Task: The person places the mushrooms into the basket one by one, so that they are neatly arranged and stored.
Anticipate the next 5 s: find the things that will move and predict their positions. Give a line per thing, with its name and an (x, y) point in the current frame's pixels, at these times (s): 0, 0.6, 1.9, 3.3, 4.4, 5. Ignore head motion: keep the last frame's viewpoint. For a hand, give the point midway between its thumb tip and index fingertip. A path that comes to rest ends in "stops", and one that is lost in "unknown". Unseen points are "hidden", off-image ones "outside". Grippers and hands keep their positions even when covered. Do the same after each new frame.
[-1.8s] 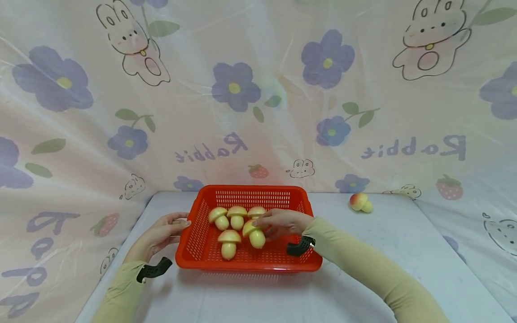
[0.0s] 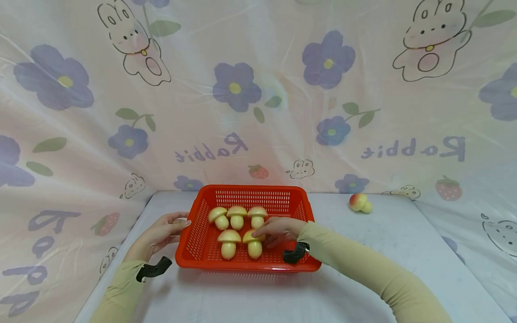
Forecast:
right hand: (256, 237) (258, 237) (275, 219) (376, 192) (376, 191) (370, 189)

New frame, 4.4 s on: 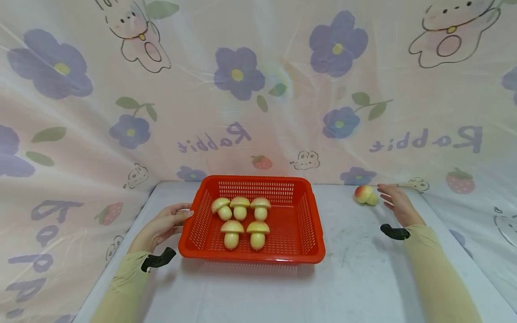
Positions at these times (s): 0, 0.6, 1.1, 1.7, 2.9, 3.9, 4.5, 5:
yellow toy mushroom with reddish cap: (366, 195) (366, 195) (366, 195) (363, 197) (363, 200) (344, 191) (319, 191) (299, 200)
right hand: (384, 184) (377, 183) (376, 184) (369, 188) (370, 193) (353, 183) (326, 181) (304, 192)

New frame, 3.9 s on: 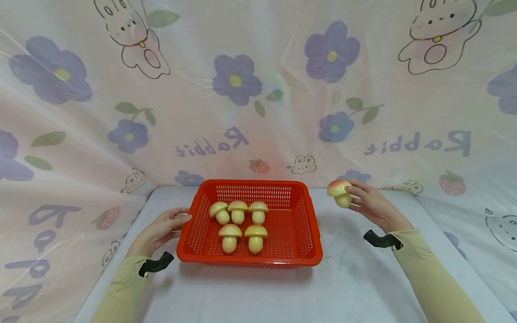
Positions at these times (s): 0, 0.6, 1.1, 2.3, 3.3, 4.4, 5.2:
yellow toy mushroom with reddish cap: (340, 193) (316, 193) (296, 202) (278, 221) (277, 234) (277, 237) (274, 237)
right hand: (348, 185) (322, 184) (300, 195) (277, 215) (279, 227) (280, 226) (292, 208)

